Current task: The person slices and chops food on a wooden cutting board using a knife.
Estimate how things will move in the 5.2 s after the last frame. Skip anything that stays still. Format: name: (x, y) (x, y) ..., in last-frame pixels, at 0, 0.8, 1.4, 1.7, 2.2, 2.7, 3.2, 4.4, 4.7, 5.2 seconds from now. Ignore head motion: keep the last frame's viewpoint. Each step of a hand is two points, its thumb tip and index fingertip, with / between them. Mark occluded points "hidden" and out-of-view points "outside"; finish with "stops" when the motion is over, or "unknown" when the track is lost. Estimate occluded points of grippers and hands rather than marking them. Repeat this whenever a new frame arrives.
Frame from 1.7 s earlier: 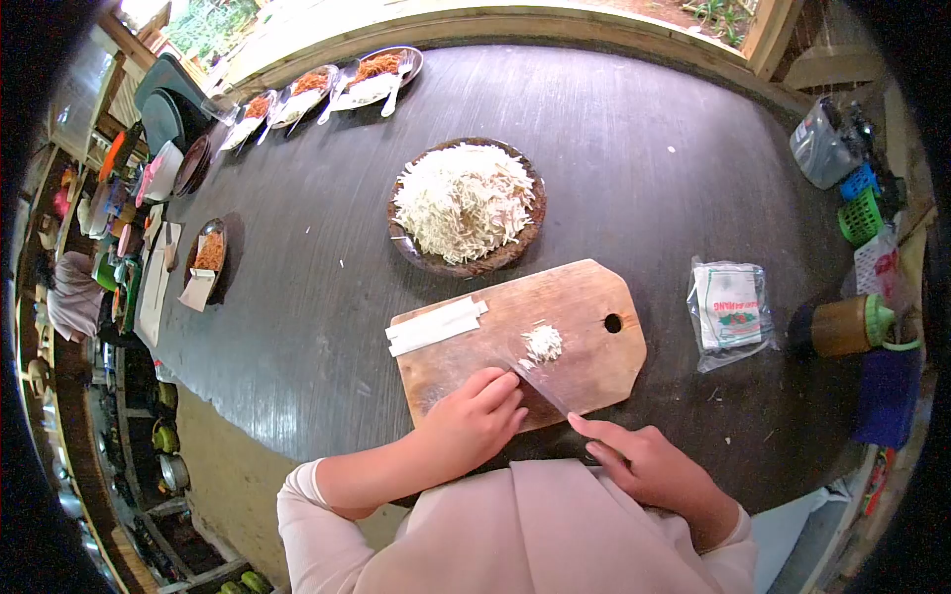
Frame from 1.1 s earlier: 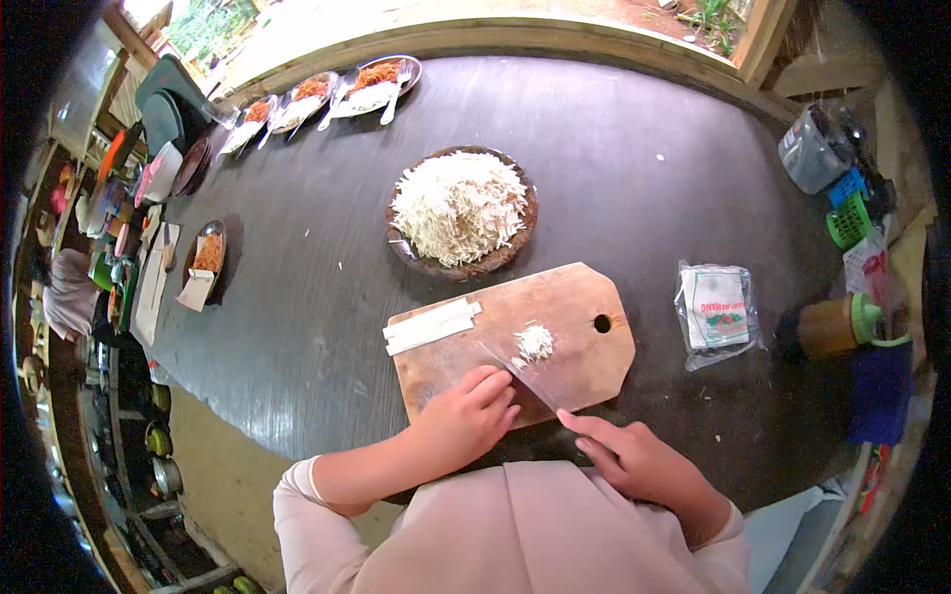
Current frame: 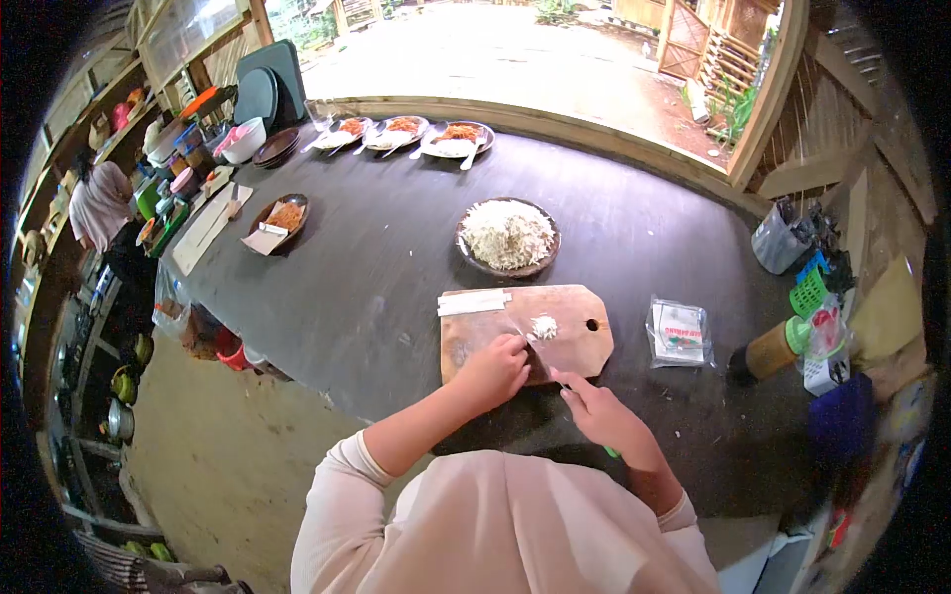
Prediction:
kitchen knife with green handle: (548, 370) (541, 367) (539, 362) (534, 357) (532, 355) (534, 360) (536, 363) (544, 361) (549, 360) (553, 357)
left hand: (527, 367)/(519, 362) (525, 367)/(516, 360) (526, 368)/(517, 361) (526, 370)/(515, 365) (524, 372)/(516, 365) (520, 375)/(513, 366) (522, 373)/(515, 363) (523, 366)/(521, 351) (525, 364)/(523, 346) (520, 356)/(522, 341)
right hand: (566, 390)/(554, 369) (557, 391)/(548, 369) (554, 390)/(547, 365) (555, 385)/(546, 361) (551, 389)/(543, 361) (551, 389)/(542, 365) (555, 388)/(544, 360) (561, 380)/(548, 356) (562, 379)/(550, 354) (570, 375)/(558, 350)

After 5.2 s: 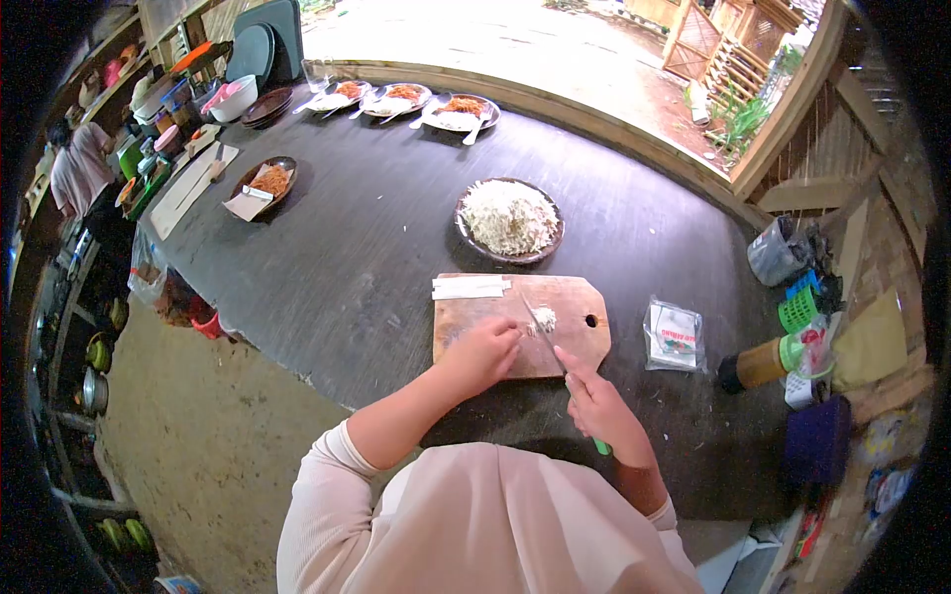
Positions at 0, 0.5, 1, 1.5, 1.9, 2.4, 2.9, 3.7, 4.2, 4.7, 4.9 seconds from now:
kitchen knife with green handle: (554, 353) (543, 360) (543, 361) (540, 355) (535, 353) stops
left hand: (518, 349)/(520, 333) (508, 347)/(515, 337) (507, 348)/(516, 337) (509, 358)/(512, 344) (516, 357)/(513, 348) stops
right hand: (571, 374)/(559, 347) (558, 385)/(548, 357) (559, 386)/(550, 355) (556, 383)/(546, 353) stops

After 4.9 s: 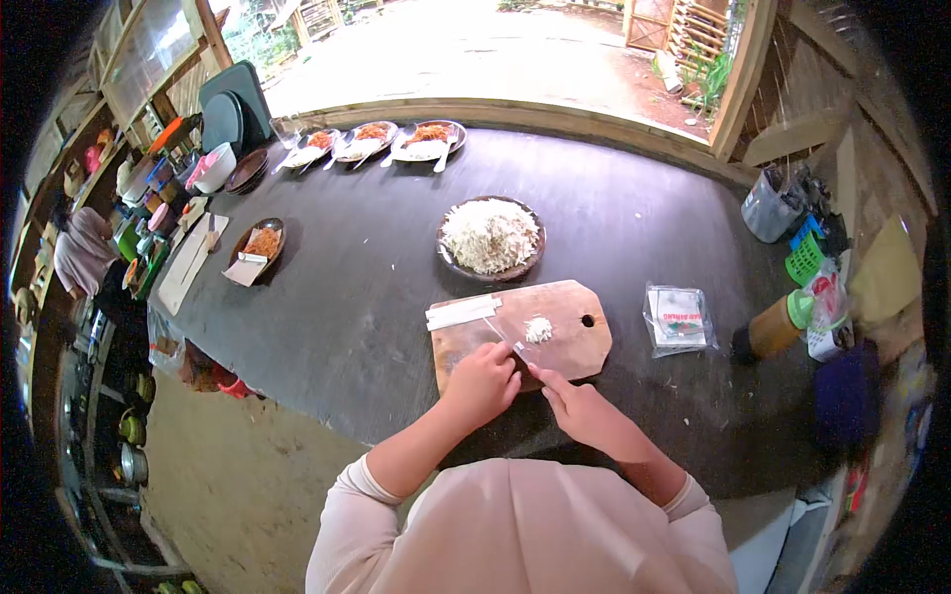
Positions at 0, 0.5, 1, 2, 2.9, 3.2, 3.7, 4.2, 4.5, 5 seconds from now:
kitchen knife with green handle: (526, 361) (531, 367) (530, 367) (498, 363) (472, 366) stops
left hand: (518, 375)/(510, 368) (519, 384)/(511, 368) (522, 395)/(509, 364) (483, 386)/(480, 350) (460, 354)/(465, 342) (459, 353)/(464, 342) (460, 356)/(464, 344) (458, 358)/(461, 345) (461, 364)/(460, 348) (462, 369)/(459, 349)
right hand: (548, 391)/(538, 363) (554, 397)/(543, 369) (551, 400)/(542, 372) (516, 397)/(506, 366) (482, 399)/(480, 371) (479, 397)/(478, 368) (482, 386)/(479, 355) stops

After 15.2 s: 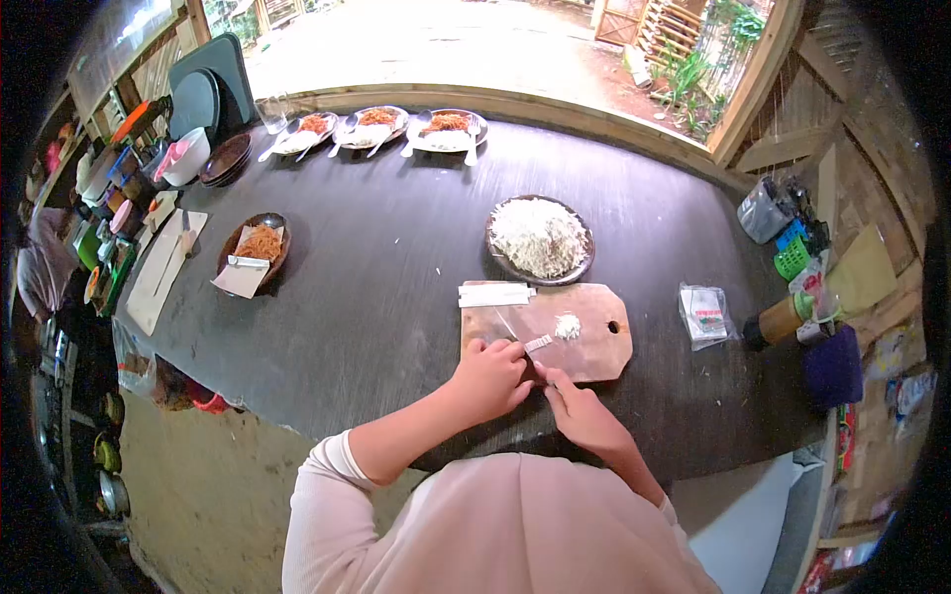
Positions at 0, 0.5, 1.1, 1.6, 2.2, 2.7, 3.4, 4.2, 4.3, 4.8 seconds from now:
left hand: (526, 386)/(515, 369) (527, 386)/(515, 372) (527, 385)/(515, 370) (526, 388)/(515, 372) (529, 388)/(515, 373) (529, 387)/(513, 374) (528, 386)/(512, 374) (525, 386)/(510, 375) (524, 386)/(510, 375) (498, 346)/(493, 341)

